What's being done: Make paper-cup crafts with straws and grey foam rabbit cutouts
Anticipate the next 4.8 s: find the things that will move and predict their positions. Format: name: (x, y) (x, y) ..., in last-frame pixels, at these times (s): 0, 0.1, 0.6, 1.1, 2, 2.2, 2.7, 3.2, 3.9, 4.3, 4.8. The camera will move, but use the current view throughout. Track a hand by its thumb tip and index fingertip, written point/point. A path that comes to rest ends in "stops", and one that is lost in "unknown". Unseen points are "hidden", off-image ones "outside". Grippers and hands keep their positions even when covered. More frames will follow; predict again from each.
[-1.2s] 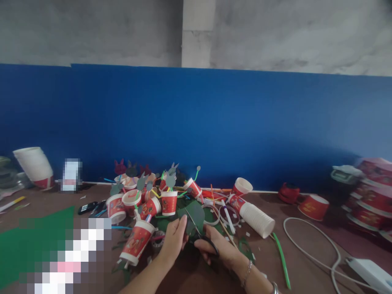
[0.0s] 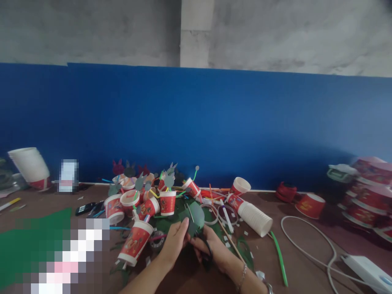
black-handled scissors: (198, 232) (198, 232) (199, 231) (202, 224) (198, 226) (191, 233) (194, 231) (193, 231) (194, 231) (194, 230) (198, 226)
dark grey-green foam piece: (194, 219) (194, 219) (196, 218) (190, 218) (179, 209) (182, 212) (185, 217) (185, 218) (184, 216) (185, 216) (188, 218)
left hand: (190, 218)/(187, 237) (191, 218)/(186, 236) (190, 218)/(184, 238) (187, 217)/(187, 233) (177, 211)/(176, 218) (181, 212)/(177, 222) (185, 216)/(181, 225) (185, 217)/(182, 226) (185, 216)/(182, 225) (186, 218)/(183, 227) (188, 218)/(183, 226)
right hand: (189, 240)/(191, 237) (188, 239)/(191, 235) (188, 239)/(193, 237) (193, 225)/(195, 220) (189, 231)/(190, 229) (181, 242)/(184, 243) (183, 236)/(185, 239) (183, 234)/(186, 239) (183, 236)/(187, 239) (184, 234)/(188, 238) (189, 227)/(192, 233)

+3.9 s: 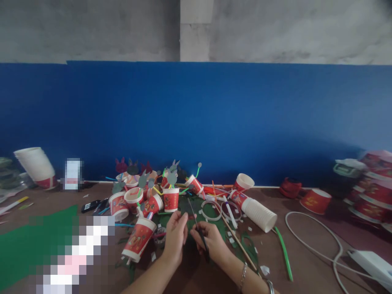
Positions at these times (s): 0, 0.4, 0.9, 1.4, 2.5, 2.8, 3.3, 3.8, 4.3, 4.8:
right hand: (187, 232)/(191, 235) (188, 230)/(192, 234) (193, 223)/(196, 229) (191, 228)/(193, 229) (189, 231)/(195, 234) stops

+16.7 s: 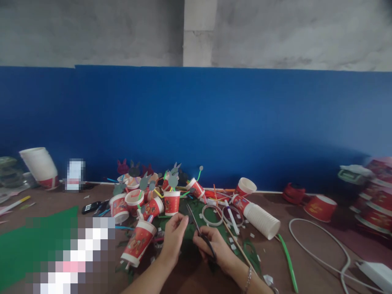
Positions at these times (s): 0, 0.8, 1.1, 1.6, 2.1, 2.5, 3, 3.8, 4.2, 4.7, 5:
black-handled scissors: (199, 230) (200, 231) (210, 229) (197, 225) (201, 224) (200, 226) (200, 227) (212, 224) (213, 223) (209, 222) (207, 223)
dark grey-green foam piece: (188, 218) (186, 218) (184, 224) (191, 228) (193, 229) (193, 231) (194, 232) (192, 227) (192, 226) (199, 226) (192, 221)
left hand: (189, 215)/(186, 227) (187, 214)/(183, 226) (190, 221)/(187, 229) (192, 229)/(194, 229) (190, 237)/(194, 222) (187, 238)/(192, 224) (187, 238)/(194, 226) (196, 230)/(193, 220) (192, 218)/(190, 226) (202, 229)/(196, 233) (191, 217)/(188, 223)
right hand: (190, 238)/(196, 243) (191, 239)/(199, 244) (205, 225)/(204, 219) (208, 238)/(196, 223) (210, 237)/(199, 222) (208, 240)/(200, 226) (209, 244)/(199, 229) (205, 220)/(207, 212) (201, 221)/(204, 216) (200, 226)/(203, 217) (198, 228)/(198, 220)

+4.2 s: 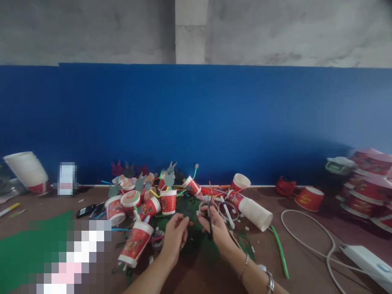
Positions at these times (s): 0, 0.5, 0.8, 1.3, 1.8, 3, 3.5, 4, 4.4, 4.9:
black-handled scissors: (209, 219) (206, 218) (204, 220) (197, 226) stops
left hand: (189, 216)/(187, 223) (199, 226)/(193, 230) (188, 215)/(185, 221) (186, 213)/(183, 224) (188, 214)/(184, 225) stops
right hand: (197, 218)/(201, 212) (197, 223)/(200, 214) (195, 225)/(195, 217) (189, 235)/(189, 233) (189, 235)/(190, 236) (189, 234)/(191, 236) stops

